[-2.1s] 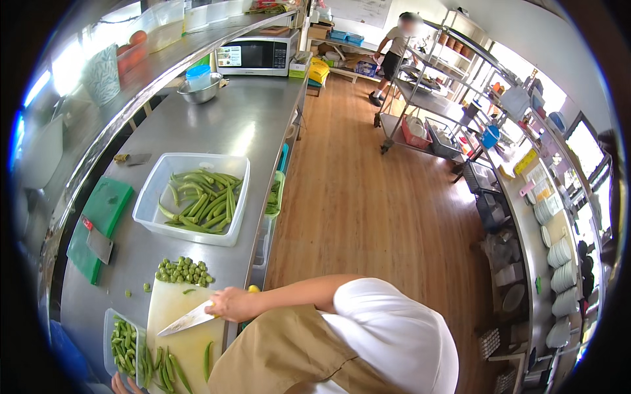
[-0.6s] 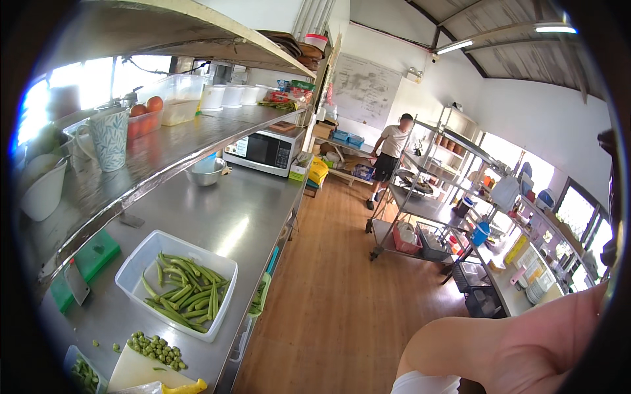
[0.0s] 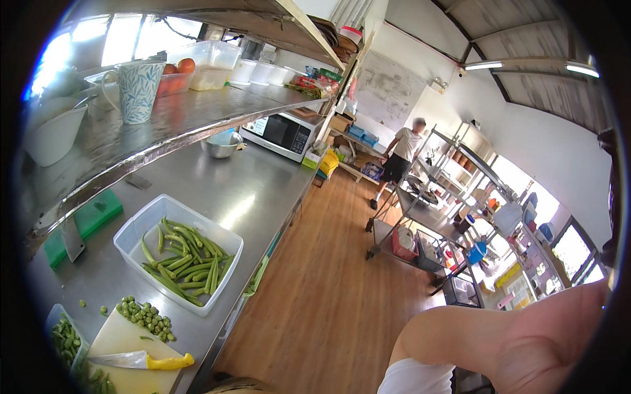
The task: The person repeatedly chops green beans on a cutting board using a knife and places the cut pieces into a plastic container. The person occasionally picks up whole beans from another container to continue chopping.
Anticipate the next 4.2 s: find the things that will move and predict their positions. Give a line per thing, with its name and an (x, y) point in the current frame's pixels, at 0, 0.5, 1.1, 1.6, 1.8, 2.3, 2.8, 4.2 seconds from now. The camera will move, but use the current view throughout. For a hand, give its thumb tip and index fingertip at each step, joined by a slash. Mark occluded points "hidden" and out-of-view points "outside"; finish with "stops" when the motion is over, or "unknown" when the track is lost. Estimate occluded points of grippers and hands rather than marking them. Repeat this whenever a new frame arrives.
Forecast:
yellow-handled knife: (138, 361) (138, 361) (143, 360) (165, 331) (158, 325) (163, 316) (163, 319) (155, 331)
right hand: (522, 290)/(540, 285) (396, 291)/(463, 246) (178, 363)/(162, 351) (195, 345)/(187, 332) (187, 345)/(179, 331) (195, 344)/(189, 328) (194, 345)/(189, 329) (179, 342)/(174, 332)

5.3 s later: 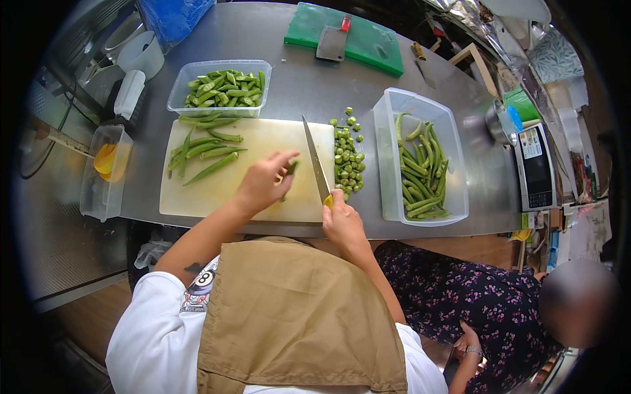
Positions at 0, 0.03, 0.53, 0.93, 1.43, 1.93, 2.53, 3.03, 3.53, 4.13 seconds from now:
yellow-handled knife: (322, 180) (323, 181) (309, 179) (310, 187) (320, 206) (295, 194) (345, 188) (323, 191) (325, 204) (331, 196)
green okra pod: (290, 174) (286, 176) (284, 186) (286, 187) (291, 187) (290, 181) (304, 182) hidden hidden hidden
green okra pod: (212, 168) (212, 168) (212, 168) (212, 168) (212, 168) (212, 168) (212, 168) (212, 168) (212, 168) (307, 178)
left hand: (288, 178)/(295, 168) (285, 177)/(290, 166) (273, 195)/(271, 188) (268, 192)/(272, 187) (269, 189)/(276, 182) (269, 189)/(276, 184) (301, 187)/(302, 178) (235, 79)/(239, 64) (216, 111)/(215, 107) (293, 184)/(299, 177)
right hand: (326, 207)/(334, 193) (326, 209)/(335, 195) (316, 213)/(322, 198) (330, 221)/(333, 208) (345, 238)/(348, 231) (319, 224)/(322, 213) (349, 221)/(355, 211) (333, 222)/(339, 211) (335, 233)/(340, 223) (340, 229)/(348, 219)

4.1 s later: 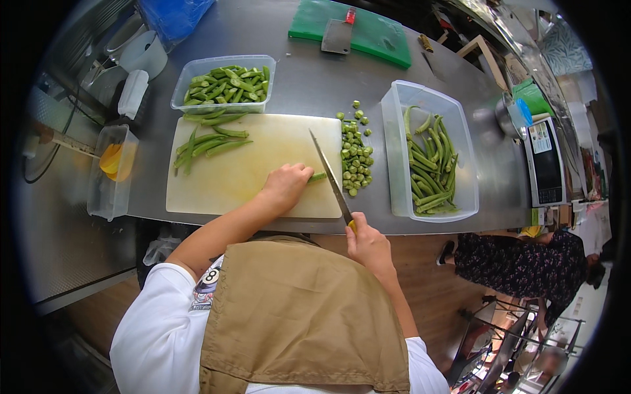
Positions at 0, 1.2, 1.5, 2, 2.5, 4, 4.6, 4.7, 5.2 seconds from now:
yellow-handled knife: (338, 195) (322, 180) (328, 204) (311, 196) (353, 193) (332, 188) (311, 185) (312, 185) (330, 186)
green okra pod: (314, 177) (282, 183) (298, 184) (296, 182) (319, 182) hidden hidden hidden hidden
green okra pod: (228, 147) (228, 147) (228, 147) (228, 147) (228, 147) (282, 174) (285, 180) (286, 180) (282, 188)
left hand: (300, 182)/(306, 176) (265, 193)/(267, 185) (277, 184)/(282, 178) (278, 184)/(284, 178) (315, 187)/(315, 175) (283, 179)/(282, 167) (281, 185)/(279, 178) (281, 185)/(280, 179) (269, 190)/(275, 183)
right hand: (348, 229)/(355, 218) (331, 210)/(338, 200) (355, 240)/(359, 230) (333, 228)/(338, 220) (360, 226)/(367, 215) (340, 221)/(347, 211) (325, 221)/(331, 210) (325, 221)/(331, 210) (336, 215)/(343, 205)

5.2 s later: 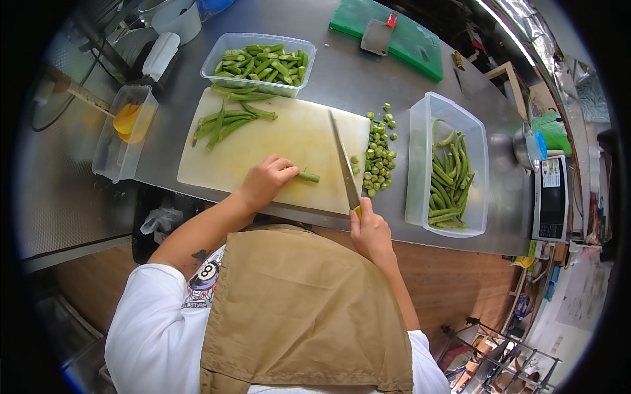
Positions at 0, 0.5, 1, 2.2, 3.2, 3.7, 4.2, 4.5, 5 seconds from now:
yellow-handled knife: (350, 182) (319, 189) (367, 185) (348, 198) (338, 181) (328, 184) (334, 206) (320, 187) (361, 192)
green okra pod: (304, 176) (308, 174) (326, 141) hidden hidden hidden hidden hidden hidden
green okra pod: (259, 112) (259, 112) (259, 112) (328, 174) (304, 174) (308, 174) (308, 179) (305, 171) (316, 123)
left hand: (289, 176)/(296, 170) (290, 177)/(298, 170) (320, 148)/(325, 137) (319, 180)/(320, 174) (280, 173)/(283, 167) (290, 177)/(294, 172) (288, 178)/(296, 173) (291, 181)/(296, 171) (313, 131)/(313, 121)
right hand: (352, 213)/(360, 204) (335, 224)/(341, 215) (366, 222)/(371, 214) (357, 234)/(364, 225) (343, 214)/(348, 206) (340, 221)/(346, 213) (358, 245)/(363, 237) (340, 222)/(346, 213) (364, 227)/(370, 219)

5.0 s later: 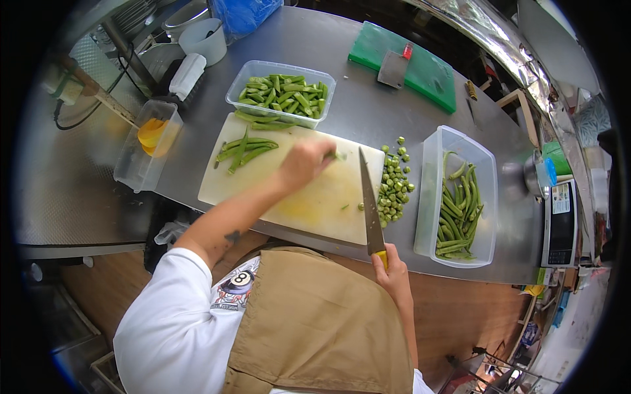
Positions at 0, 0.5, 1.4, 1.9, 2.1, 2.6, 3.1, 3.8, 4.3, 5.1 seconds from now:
yellow-handled knife: (373, 223) (377, 216) (362, 221) (350, 217) (348, 210) (349, 209) (340, 211) (373, 217) (352, 222) (380, 219)
green okra pod: (272, 126) (278, 125) (346, 192) (324, 198) (325, 197) (325, 201) (323, 200) (337, 193) (294, 86) hidden
green okra pod: (252, 155) (252, 155) (252, 155) (252, 155) (252, 155) (252, 155) (252, 155) (252, 155) (258, 156) (267, 158)
left hand: (331, 163)/(331, 153) (271, 133)/(275, 129) (337, 194)/(342, 189) (311, 203)/(312, 199) (311, 204)/(314, 198) (306, 198)/(312, 195) (303, 201)/(312, 196) (333, 200)/(334, 186) (303, 89)/(297, 79) (262, 163)/(270, 155)
right hand: (373, 256)/(379, 248) (378, 248)/(384, 240) (363, 252)/(372, 246) (357, 254)/(364, 244) (356, 248)/(363, 238) (356, 242)/(364, 235) (359, 248)/(364, 241) (373, 250)/(381, 243) (359, 251)/(366, 244) (377, 246)/(385, 241)

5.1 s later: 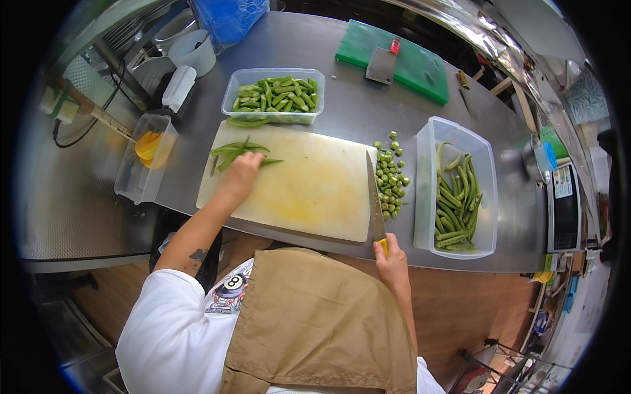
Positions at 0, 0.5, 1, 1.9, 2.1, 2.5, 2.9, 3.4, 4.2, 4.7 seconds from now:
yellow-handled knife: (377, 215) (354, 210) (349, 213) (335, 222) (348, 218) (373, 215) (342, 216) (353, 214) (335, 209) (337, 222)
green okra pod: (260, 163) (335, 191) (325, 195) (323, 206) (320, 204) (343, 190) hidden hidden hidden hidden
green okra pod: (234, 155) (268, 191) (268, 191) (268, 191) (268, 191) (268, 191) (268, 191) (330, 190) (313, 197) (311, 200)
left hand: (257, 168)/(264, 159) (326, 193)/(332, 185) (322, 199)/(321, 192) (311, 206)/(317, 201) (309, 207)/(310, 198) (336, 191)/(339, 184) (294, 129)/(290, 114) (320, 196)/(322, 190) (300, 204)/(303, 197) (299, 200)/(306, 195)
right hand: (376, 242)/(383, 237) (359, 241)/(367, 235) (356, 248)/(364, 240) (355, 257)/(361, 250) (361, 252)/(368, 243) (375, 249)/(381, 241) (352, 246)/(360, 238) (362, 253)/(369, 243) (344, 246)/(351, 237) (361, 256)/(365, 250)

